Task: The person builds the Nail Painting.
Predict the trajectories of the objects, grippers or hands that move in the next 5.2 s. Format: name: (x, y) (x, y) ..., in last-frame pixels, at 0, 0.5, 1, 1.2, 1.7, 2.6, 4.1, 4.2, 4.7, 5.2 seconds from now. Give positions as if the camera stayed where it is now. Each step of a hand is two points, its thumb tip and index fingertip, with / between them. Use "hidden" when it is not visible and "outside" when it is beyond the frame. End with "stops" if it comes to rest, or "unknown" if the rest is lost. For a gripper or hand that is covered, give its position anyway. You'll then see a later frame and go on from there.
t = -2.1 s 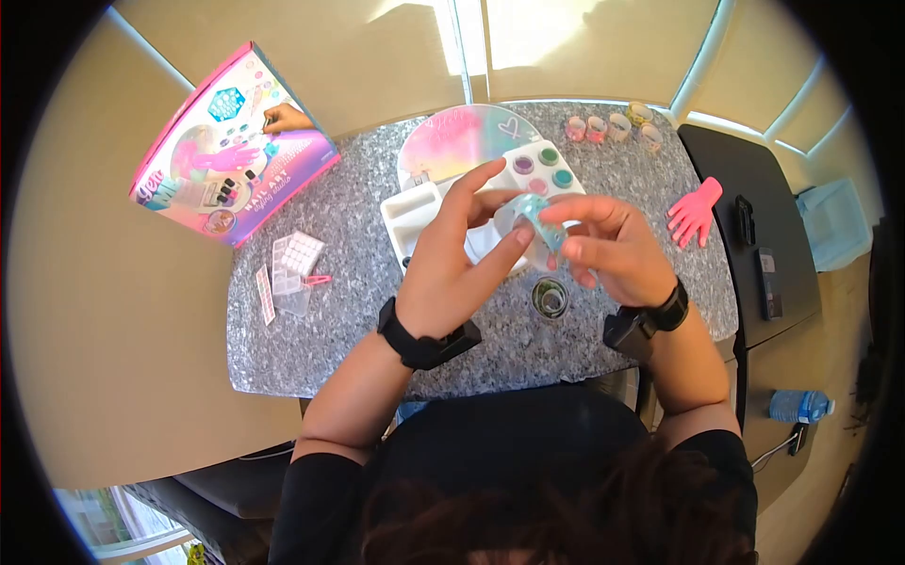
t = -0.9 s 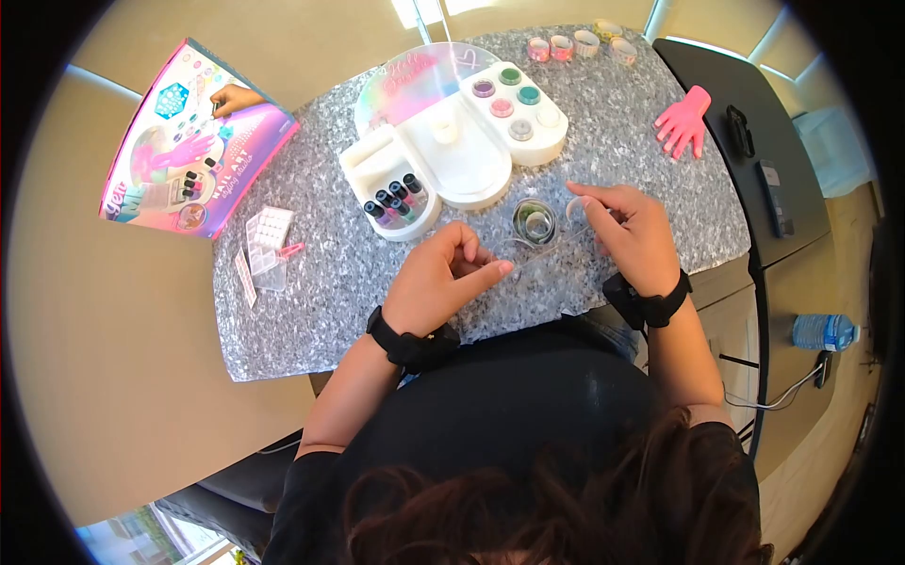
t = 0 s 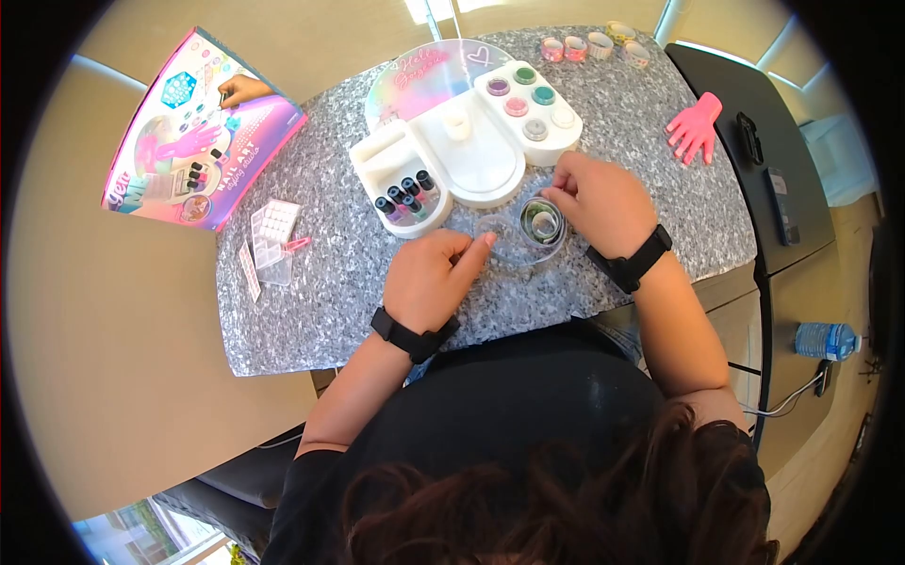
light blue nail foil strip: (523, 258) (507, 262) (508, 276) (493, 263) (523, 222) (518, 244) (518, 244) (518, 244) hidden hidden
green nail foil roll: (542, 222) (542, 222) (542, 222) (542, 222) (542, 222) (542, 222) (542, 222) (542, 222) (542, 222) (518, 238)
yellow patterned nail foil roll: (619, 32) (619, 32) (619, 32) (619, 32) (619, 32) hidden (511, 213) (507, 214) (522, 241) (524, 240)
left hand: (491, 236)/(466, 259) (476, 225)/(461, 240) (480, 250)/(460, 244) (477, 233)/(455, 233) (508, 209)/(495, 211) (505, 287)/(511, 241) (480, 232)/(478, 223) (472, 232)/(467, 224) (479, 242)/(459, 220) (504, 258)/(508, 245)
right hand: (548, 192)/(565, 185) (541, 222)/(545, 216) (543, 227)/(545, 223) (532, 239)/(534, 233) (527, 230)/(543, 206) (603, 27)/(614, 29) (537, 210)/(521, 201) (536, 203)/(522, 199) (541, 213)/(523, 201) (546, 219)/(527, 200)

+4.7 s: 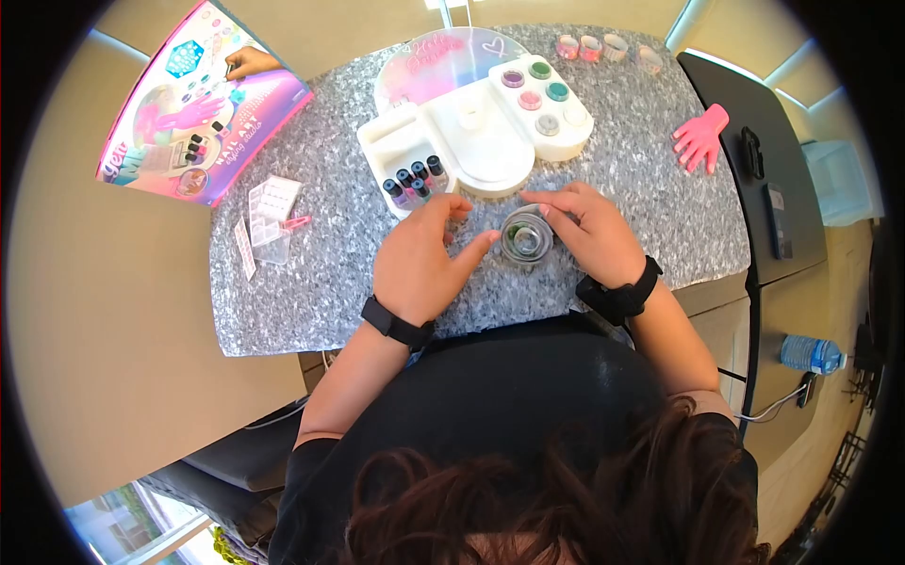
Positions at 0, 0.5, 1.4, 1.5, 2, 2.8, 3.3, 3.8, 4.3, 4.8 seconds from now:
green nail foil roll: (526, 239) (530, 234) (527, 226) (525, 225) (480, 179) hidden hidden hidden hidden hidden
yellow patterned nail foil roll: (526, 234) (529, 234) (525, 228) (524, 226) (498, 175) (385, 155) stops
pink nail foil roll: (567, 47) (567, 47) (567, 47) (567, 47) (567, 47) (567, 47) (567, 47) (567, 47) (556, 47) (591, 66)
pink patterned nail foil roll: (590, 49) (590, 49) (590, 49) (590, 49) (590, 49) (590, 49) (590, 49) (580, 47) (570, 46) (599, 59)
left hand: (484, 234)/(465, 210) (508, 251)/(514, 238) (525, 260)/(509, 233) (519, 255)/(507, 234) (472, 211)/(468, 198) (341, 192)/(342, 179) (353, 195)/(355, 185) (372, 199)/(374, 187) (376, 201)/(379, 189) (399, 200)/(402, 188)
right hand: (547, 208)/(530, 196) (553, 215)/(534, 195) (554, 233)/(538, 187) (554, 239)/(539, 187) (497, 202)/(490, 149) (392, 163)/(388, 134) (458, 56)/(475, 34) (578, 49)/(572, 44) (573, 45)/(567, 38) (604, 74)/(603, 69)

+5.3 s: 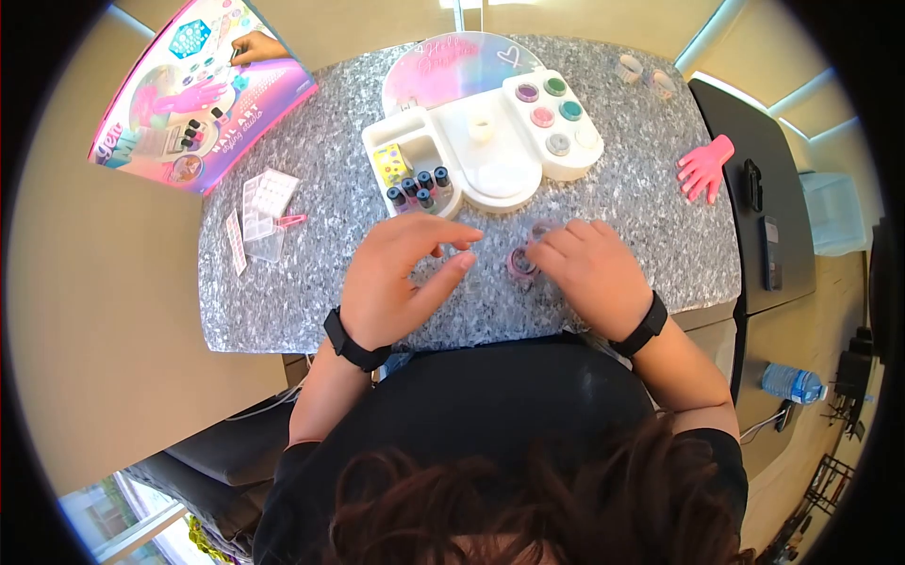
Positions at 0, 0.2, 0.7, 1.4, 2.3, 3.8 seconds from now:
pink patterned nail foil roll: (543, 234) (545, 224) (521, 262) (522, 262) (520, 254) (520, 254)
purple patterned nail foil roll: (628, 68) (628, 68) (628, 68) (628, 68) (628, 68) (519, 250)
left hand: (461, 255)/(472, 233) (478, 263)/(489, 228) (489, 272)/(498, 257) (493, 285)/(506, 262) (489, 270)/(507, 228) (503, 258)/(489, 252)
right hand: (551, 265)/(539, 256) (559, 253)/(550, 240) (538, 279)/(541, 266) (552, 284)/(543, 267) (651, 110)/(652, 88) (544, 259)/(549, 226)

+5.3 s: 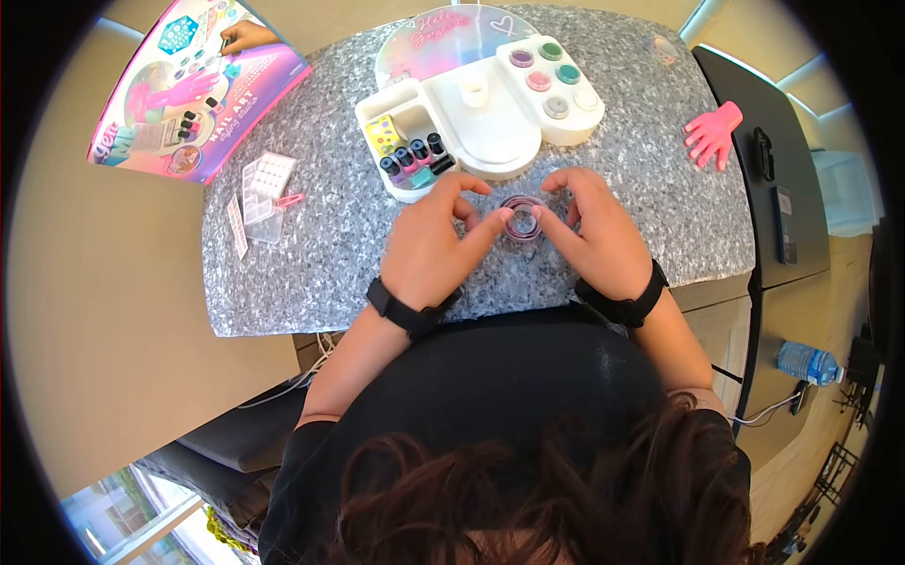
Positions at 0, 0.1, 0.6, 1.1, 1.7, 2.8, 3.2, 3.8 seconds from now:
wide lilac nail foil roll: (663, 49) (663, 49) (663, 49) (663, 49) (664, 46) (519, 207) (526, 215) (533, 213)
left hand: (500, 213)/(477, 191) (477, 197)/(457, 175) (454, 187)/(452, 153) (423, 199)/(424, 162) (461, 228)/(477, 192) (503, 224)/(501, 162) (496, 202)/(488, 176) (496, 212)/(478, 198)
right hand: (542, 209)/(554, 187) (541, 213)/(553, 186) (552, 209)/(564, 178) (589, 178)/(603, 149) (656, 54)/(671, 35) (563, 215)/(542, 205) (557, 199)/(544, 182) (552, 182)/(548, 193)

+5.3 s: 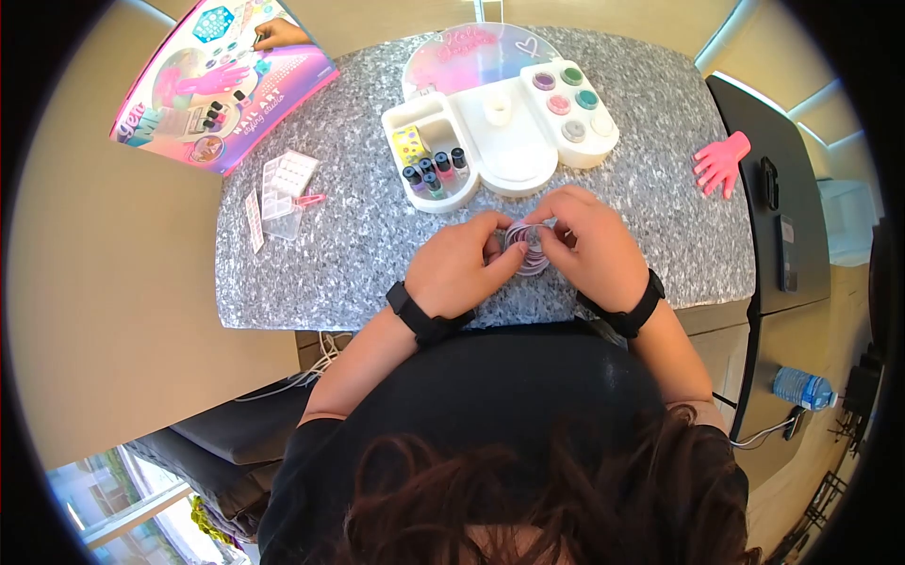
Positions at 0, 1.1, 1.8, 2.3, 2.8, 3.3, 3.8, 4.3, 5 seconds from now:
wide lilac nail foil roll: (526, 249) (445, 133) (460, 147) (487, 161) stops
white nail studio organizer: (501, 133) (501, 133) (507, 130) (524, 142) stops
large tray of artificial nails: (277, 186) (277, 186) (277, 186) (277, 186) (275, 178) (285, 169) (301, 137) (434, 115) (427, 99)
left hand: (513, 250)/(503, 219) (365, 186)/(369, 160) (417, 204)/(400, 167) (342, 181)/(334, 160) (290, 190)/(257, 167) (282, 189)/(251, 158) (285, 142)/(260, 106) (419, 104)/(419, 66) (345, 114)/(324, 83)
right hand: (543, 228)/(538, 215) (450, 126)/(437, 106) (464, 146)/(452, 134) (515, 160)/(501, 144) (548, 201)/(530, 163) (549, 205)/(536, 171) stops

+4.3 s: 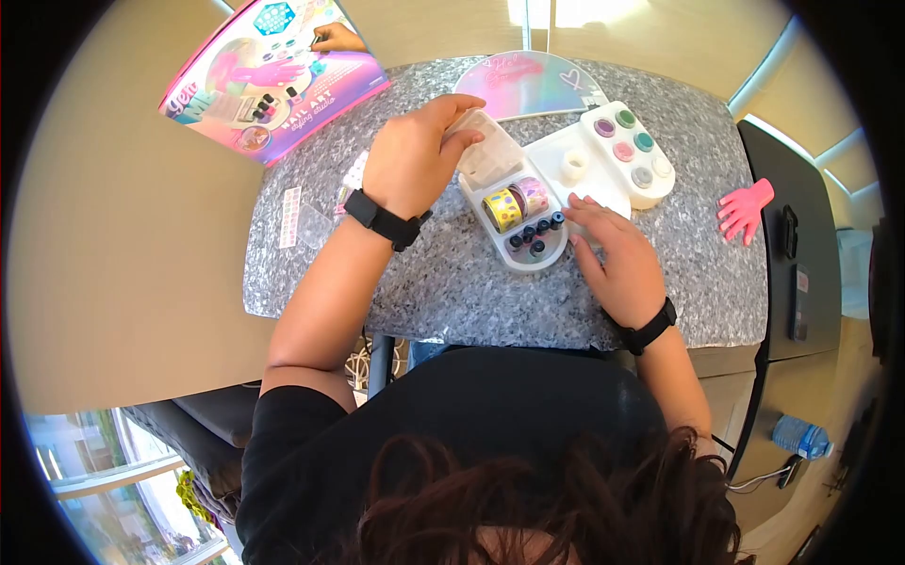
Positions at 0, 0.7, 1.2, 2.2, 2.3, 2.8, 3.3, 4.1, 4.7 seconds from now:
small tray of artificial nails: (355, 172) (355, 172) (384, 174) (504, 152) (501, 155) (494, 166) stops
clear plastic tray lid: (317, 229) (317, 229) (317, 229) (317, 229) (317, 229) (317, 229) (317, 229) (325, 197) (492, 145)
left hand: (471, 130)/(474, 93) (397, 128)/(379, 94) (377, 174)/(367, 137) (503, 158)/(494, 135) (501, 163)/(490, 145) (384, 158)/(382, 142) (290, 204)/(277, 191) (316, 199)/(305, 175) (491, 166)/(492, 144)
right hand: (583, 235)/(573, 211) (581, 236)/(572, 211) (581, 237)/(572, 212) (582, 235)/(574, 213) (582, 235)/(573, 213) (581, 236)/(573, 213) (579, 251)/(571, 217) stops

